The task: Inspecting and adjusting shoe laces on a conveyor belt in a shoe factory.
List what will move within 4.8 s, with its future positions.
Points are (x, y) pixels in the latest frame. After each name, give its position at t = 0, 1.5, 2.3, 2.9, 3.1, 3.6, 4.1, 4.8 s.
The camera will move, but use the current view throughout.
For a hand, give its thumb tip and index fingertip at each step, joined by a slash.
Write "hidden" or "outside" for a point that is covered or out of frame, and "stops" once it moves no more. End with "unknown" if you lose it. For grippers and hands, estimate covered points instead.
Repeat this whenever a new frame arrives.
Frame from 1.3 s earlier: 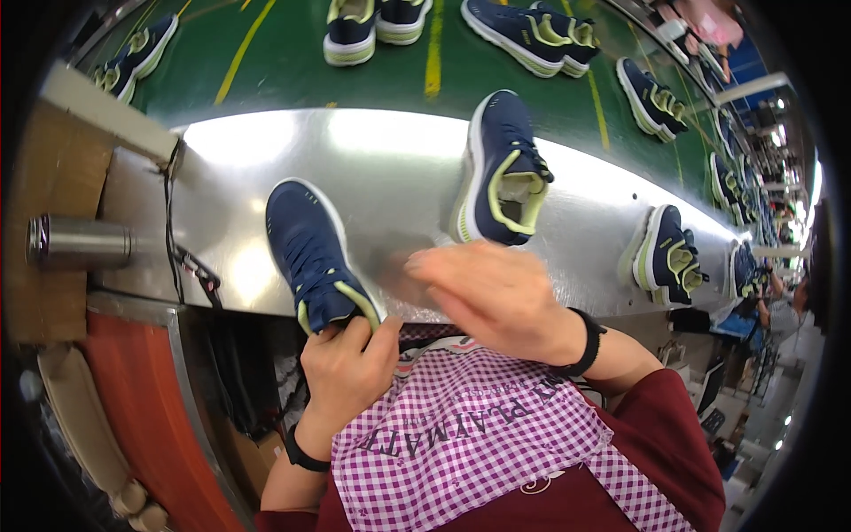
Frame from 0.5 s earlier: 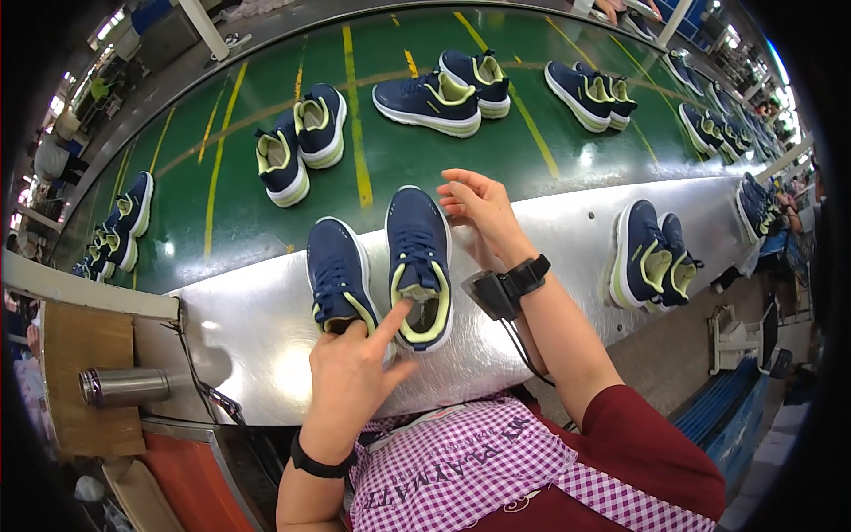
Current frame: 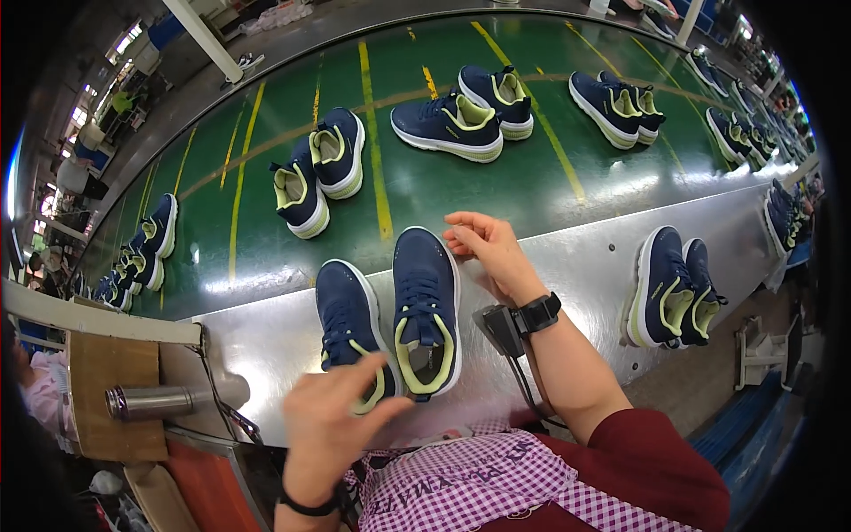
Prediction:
navy sneaker with lime lining: (352, 332) (352, 332) (280, 206) (301, 184) stops
navy sneaker with lime lining: (425, 313) (425, 313) (338, 203) (352, 158) stops
navy sneaker with lime lining: (299, 189) (214, 336) (216, 347) (217, 358) (218, 359) (266, 329) (341, 293) (341, 293)
navy sneaker with lime lining: (338, 153) (258, 332) (271, 358) (271, 358) (266, 352) (328, 326) (421, 282) (418, 283)
left hand: (390, 398)/(372, 355) (263, 408)/(242, 377) (331, 260)/(301, 220) (246, 412)/(222, 388) (262, 417)/(233, 384) (350, 405)/(322, 385) (420, 372)/(425, 330) (428, 374)/(422, 334)
right hand: (454, 229)/(444, 221) (434, 233)/(427, 224) (425, 241)/(420, 234) (432, 232)/(426, 222) (433, 232)/(425, 223) (418, 224)/(407, 218) (438, 225)/(406, 223) (434, 227)/(404, 223)

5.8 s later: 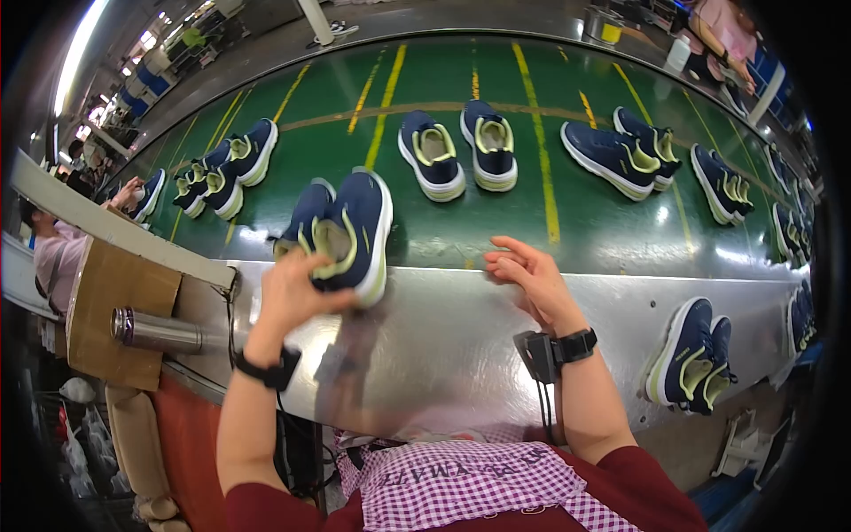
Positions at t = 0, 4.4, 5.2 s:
navy sneaker with lime lining: (306, 226) (320, 150) (320, 150)
navy sneaker with lime lining: (355, 237) (365, 143) (365, 143)
right hand: (499, 260)/(491, 241) (450, 249)/(445, 236) (439, 245)/(436, 231)

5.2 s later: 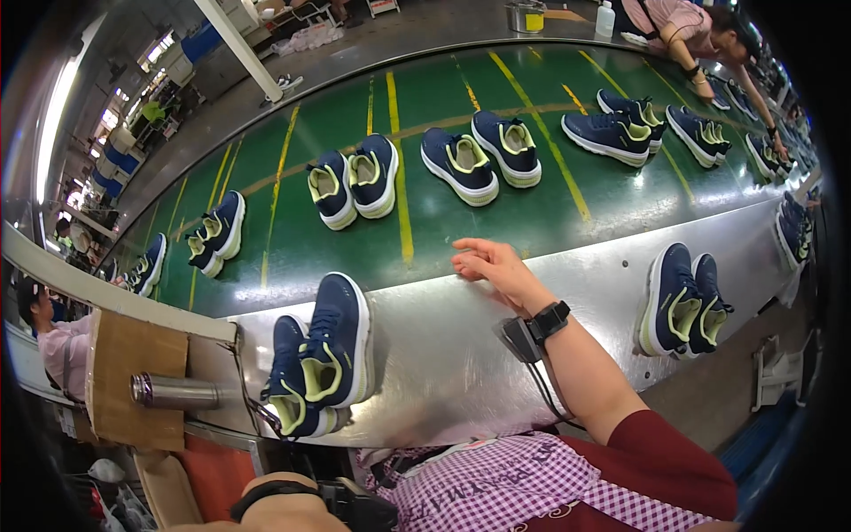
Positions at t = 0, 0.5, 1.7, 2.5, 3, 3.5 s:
right hand: (463, 256)/(455, 245) (484, 234)/(464, 221) (440, 268)/(429, 262) (428, 270)/(419, 263) (419, 273)/(410, 266) (413, 274)/(406, 268)

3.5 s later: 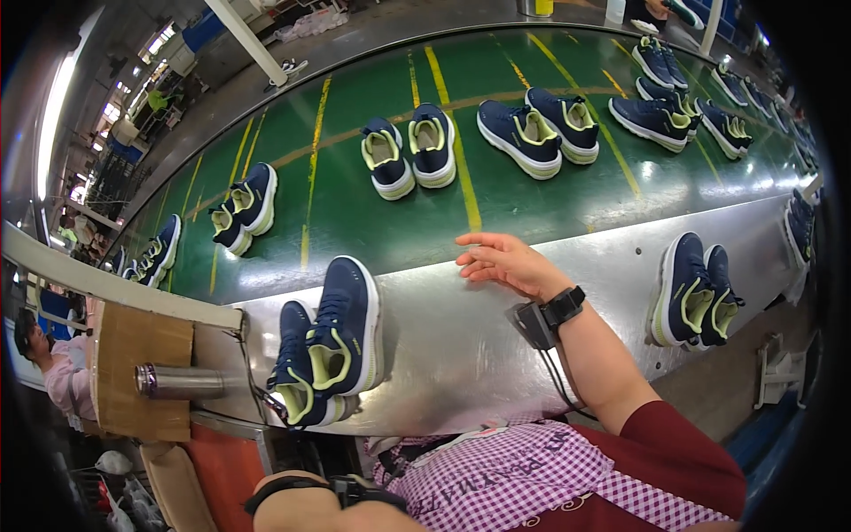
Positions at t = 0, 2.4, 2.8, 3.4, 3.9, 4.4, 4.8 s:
navy sneaker with lime lining: (346, 326) (346, 326) (346, 326) (346, 326) (346, 326) (294, 297) (382, 281)
right hand: (472, 248)/(459, 244) (430, 255)/(421, 249) (422, 257)/(413, 250) (415, 259)/(407, 254) (414, 260)/(406, 253) (411, 261)/(406, 253) (402, 256)/(391, 240)

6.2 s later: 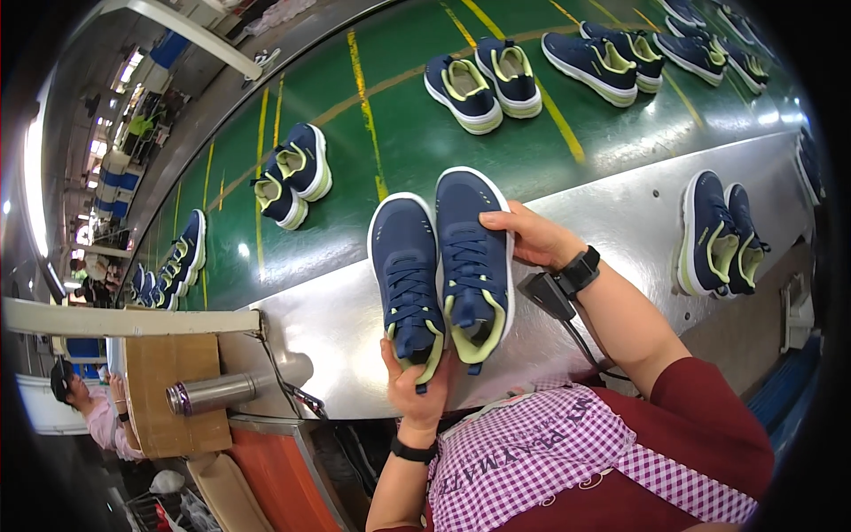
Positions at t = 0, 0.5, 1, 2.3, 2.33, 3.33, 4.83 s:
navy sneaker with lime lining: (408, 286) (407, 292) (314, 163) stops
navy sneaker with lime lining: (475, 263) (470, 268) (466, 261) (351, 140) stops
navy sneaker with lime lining: (279, 197) (279, 197) (279, 197) (264, 305) (267, 315) (272, 334) (411, 311)
navy sneaker with lime lining: (306, 161) (306, 161) (306, 161) (304, 282) (307, 297) (317, 307) (484, 290)
left hand: (442, 356)/(418, 367) (458, 363)/(432, 367) (406, 373)/(386, 353) (315, 324)/(290, 313) (319, 341)/(294, 327) (280, 166)/(254, 130) (414, 355)/(382, 313)
right hand: (482, 215)/(461, 212) (479, 227)/(453, 219) (472, 216)/(464, 184) (474, 196)/(470, 185) (474, 196)/(469, 184) (463, 199)/(458, 196) (525, 362)/(546, 327)

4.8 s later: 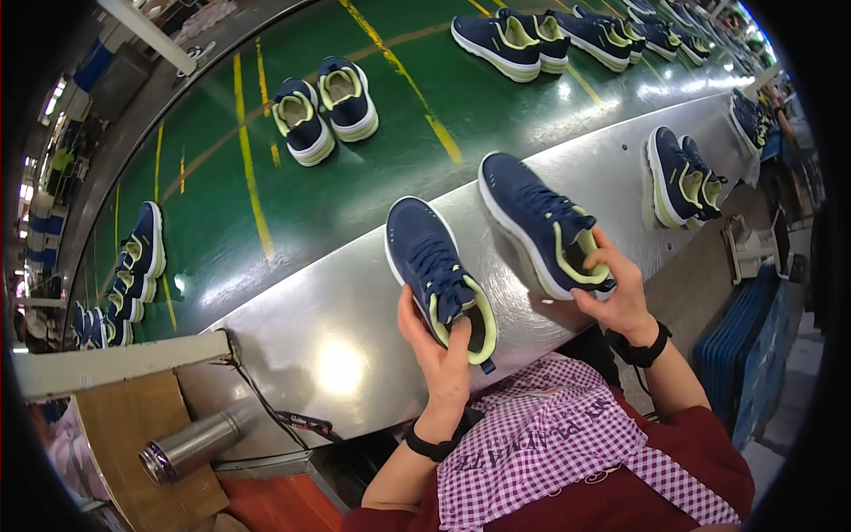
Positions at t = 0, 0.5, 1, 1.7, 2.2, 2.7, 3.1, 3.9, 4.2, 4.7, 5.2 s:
navy sneaker with lime lining: (440, 277) (430, 291) (422, 287) (442, 324) (433, 389) (439, 381) (447, 374) (441, 373) (445, 371) (462, 367) (458, 364)
left hand: (462, 319)/(408, 286) (424, 330)/(383, 297) (414, 330)/(372, 297) (460, 366)/(407, 330) (473, 405)/(391, 391) (479, 397)/(397, 393) (498, 395)/(419, 389) (474, 395)/(397, 403) (484, 406)/(398, 397) (469, 421)/(456, 411) (465, 414)/(462, 407)
right hand: (567, 298)/(583, 260) (546, 311)/(574, 244) (551, 312)/(577, 233) (525, 375)/(516, 323) (510, 403)/(485, 395) (510, 409)/(510, 399) (524, 397)/(526, 392) (502, 409)/(476, 354) (507, 384)/(472, 341) (512, 382)/(496, 337) (511, 387)/(499, 338)

